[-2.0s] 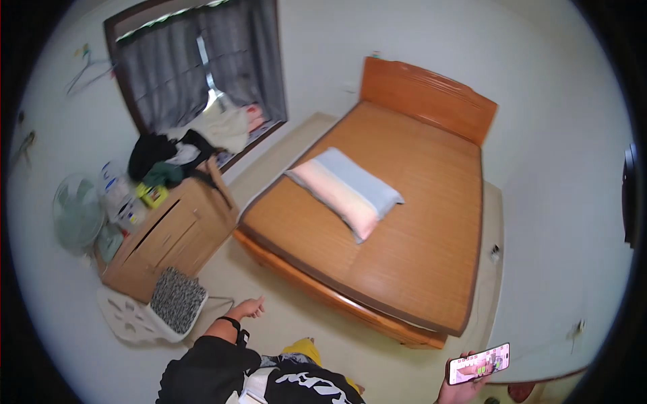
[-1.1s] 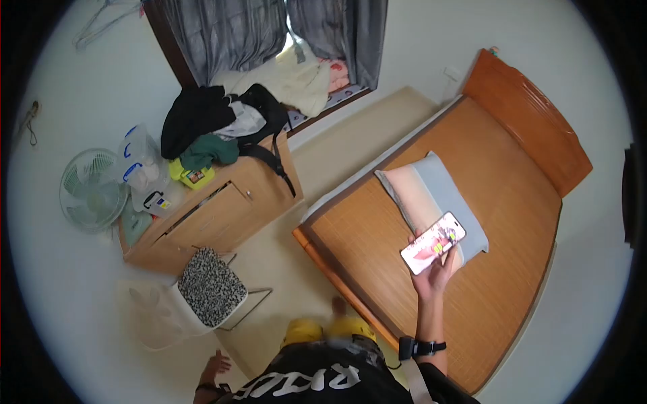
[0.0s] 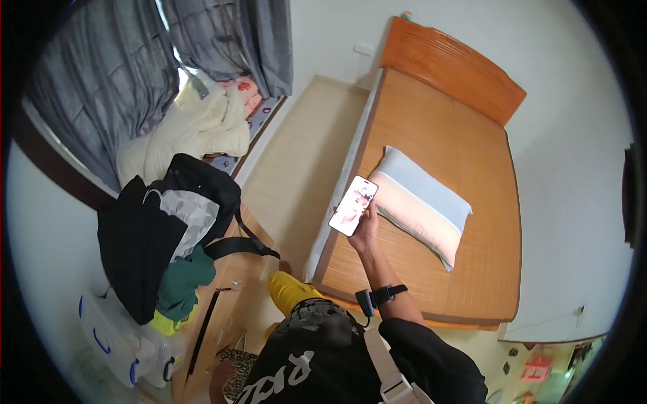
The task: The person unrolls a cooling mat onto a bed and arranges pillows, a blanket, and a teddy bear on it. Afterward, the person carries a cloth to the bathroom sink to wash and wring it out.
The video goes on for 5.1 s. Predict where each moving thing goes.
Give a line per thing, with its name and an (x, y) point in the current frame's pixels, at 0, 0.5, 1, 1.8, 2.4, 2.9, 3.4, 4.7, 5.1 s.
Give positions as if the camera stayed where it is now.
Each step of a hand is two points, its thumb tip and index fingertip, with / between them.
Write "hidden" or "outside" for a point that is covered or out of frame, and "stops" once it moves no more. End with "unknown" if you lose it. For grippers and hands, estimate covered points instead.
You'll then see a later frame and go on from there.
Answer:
smartphone: (354, 205) (372, 231) (370, 237) hidden hidden hidden hidden hidden hidden
pink floral blanket: (246, 94) (246, 94) (246, 94) (246, 94) hidden hidden hidden (363, 67) (405, 82)
left hand: (231, 360)/(234, 363) (233, 236)/(237, 241) (251, 147)/(250, 154) (221, 120)/(218, 128) unknown
right hand: (374, 197)/(351, 193) (382, 222)/(379, 221) (380, 230)/(377, 239) (298, 89)/(298, 93) unknown

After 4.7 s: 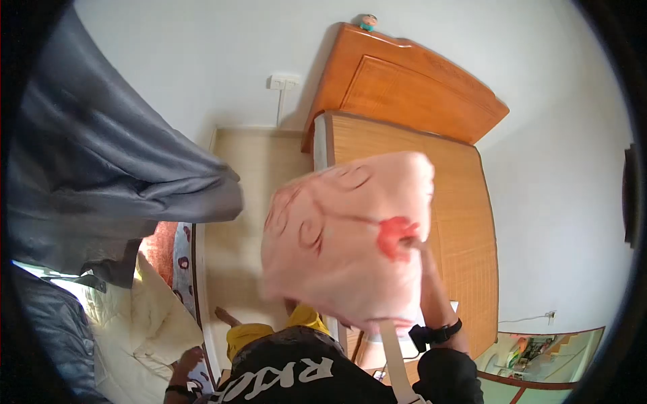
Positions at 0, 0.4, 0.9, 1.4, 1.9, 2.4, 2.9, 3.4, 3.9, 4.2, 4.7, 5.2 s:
pink floral blanket: (349, 237) (402, 192) (366, 183) stops
cream quilted duvet: (142, 333) (142, 333) (142, 333) (142, 333) (145, 347) (158, 337) (153, 325) (159, 324) (163, 328) (162, 330) (159, 330) (150, 312)
left hand: (198, 354)/(203, 350) (184, 362)/(185, 359) (198, 399)/(195, 399) outside outside/(128, 403) (151, 368)/(147, 365) (157, 344)/(147, 335) (142, 390)/(140, 393) (160, 399)/(164, 400) (159, 394)/(161, 387) (155, 393)/(160, 395) (119, 361)/(122, 352)
right hand: (403, 243)/(391, 241) (433, 222)/(431, 214) (410, 252)/(409, 255) (247, 256)/(249, 255) (182, 252)/(188, 249) (139, 288)/(147, 283) (106, 278)/(108, 274) (135, 260)/(131, 253) (144, 285)/(150, 289) (161, 304)/(165, 306) (134, 304)/(138, 310) (140, 309)/(145, 318)

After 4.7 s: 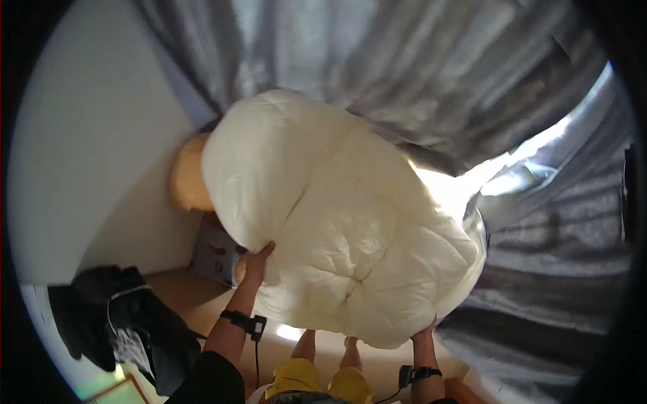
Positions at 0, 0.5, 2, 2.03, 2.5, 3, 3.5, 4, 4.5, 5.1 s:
cream quilted duvet: (339, 222) (359, 222) (451, 371) (454, 380) outside hidden hidden outside outside outside
left hand: (274, 244)/(264, 237) (392, 297)/(386, 275) (364, 400)/(367, 393) outside/(368, 400) outside unknown
right hand: (432, 300)/(417, 292) (424, 306)/(406, 299) outside outside unknown

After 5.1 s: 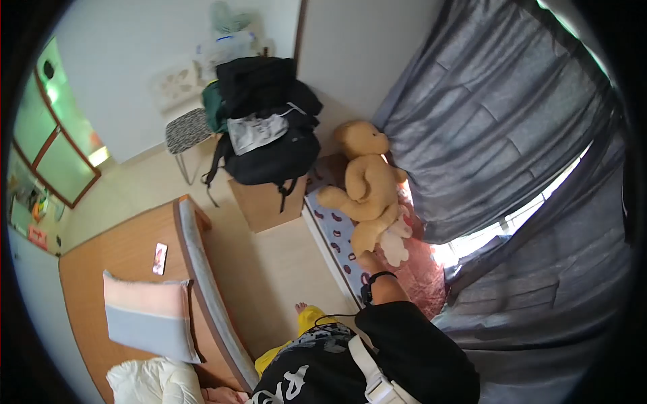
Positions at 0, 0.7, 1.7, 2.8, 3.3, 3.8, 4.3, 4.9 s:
large tan teddy bear: (369, 184) (369, 184) (375, 159) (318, 241) outside hidden outside outside
left hand: (210, 364)/(194, 356) (201, 288)/(201, 285) (218, 279)/(218, 286) (263, 264)/(270, 260) unknown
right hand: (353, 254)/(358, 254) (383, 241)/(382, 244) (375, 160)/(373, 163) (389, 254)/(379, 235) (276, 335)/(244, 319) unknown

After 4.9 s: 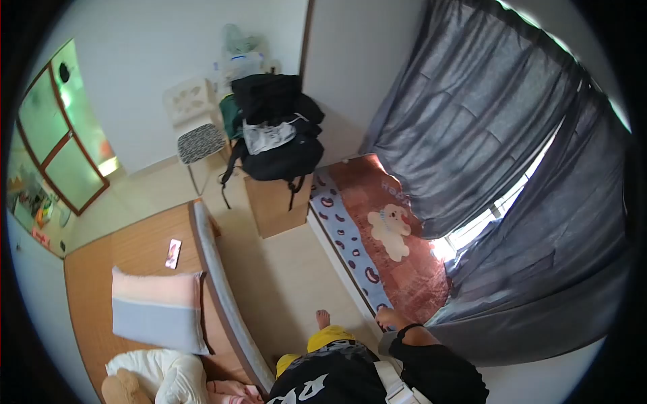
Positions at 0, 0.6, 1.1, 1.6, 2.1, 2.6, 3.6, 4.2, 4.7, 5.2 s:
small round white-and-blue plug-in device: hidden (345, 160) (345, 160) (345, 160) (345, 160) (344, 159) (348, 204) (247, 170) (200, 167) (193, 151)
left hand: (200, 357)/(189, 350) (222, 339)/(217, 338) (196, 296)/(196, 294) (211, 248)/(210, 253) (247, 182)/(245, 187) (244, 180)/(242, 184) (201, 224)/(203, 226) (174, 281)/(175, 288) (169, 246)/(179, 254) (177, 245)/(181, 252)
right hand: (377, 320)/(380, 323) (388, 271)/(387, 272) (371, 274)/(372, 272) (363, 213)/(364, 215) (349, 160)/(352, 160) (343, 157)/(348, 154) (339, 199)/(345, 196) (244, 169)/(237, 162) (197, 165)/(190, 163) (190, 153)/(186, 151)

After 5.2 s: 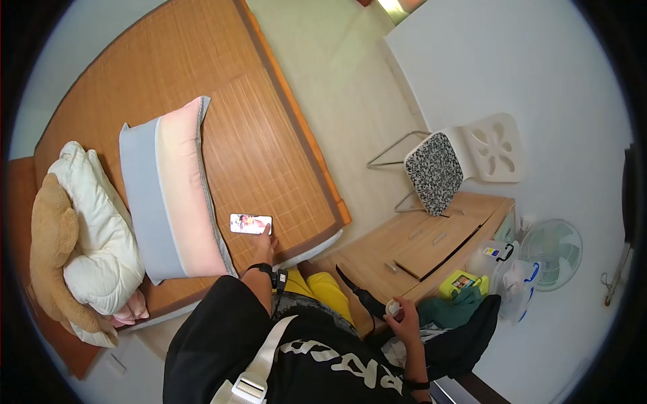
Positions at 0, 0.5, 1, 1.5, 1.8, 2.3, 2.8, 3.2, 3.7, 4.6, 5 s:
smartphone: (251, 224) (251, 224) (249, 220) (436, 193) (472, 168) (483, 91) outside outside outside hidden hidden
small round white-and-blue plug-in device: (393, 308) (401, 286) (423, 256) (445, 151) (469, 130) (476, 52) (442, 94) (409, 29) outside outside outside
left hand: (269, 223)/(263, 224) (260, 212)/(257, 226) (262, 211)/(260, 213) (437, 221)/(425, 184) (478, 190)/(460, 164) (489, 99)/(470, 82) outside outside outside unknown
right hand: (387, 314)/(396, 298) (396, 293)/(403, 275) (419, 264)/(425, 245) (454, 157)/(448, 145) (479, 134)/(470, 122) (486, 53)/(475, 41) (440, 91)/(438, 88) (407, 27)/(409, 29) outside outside outside

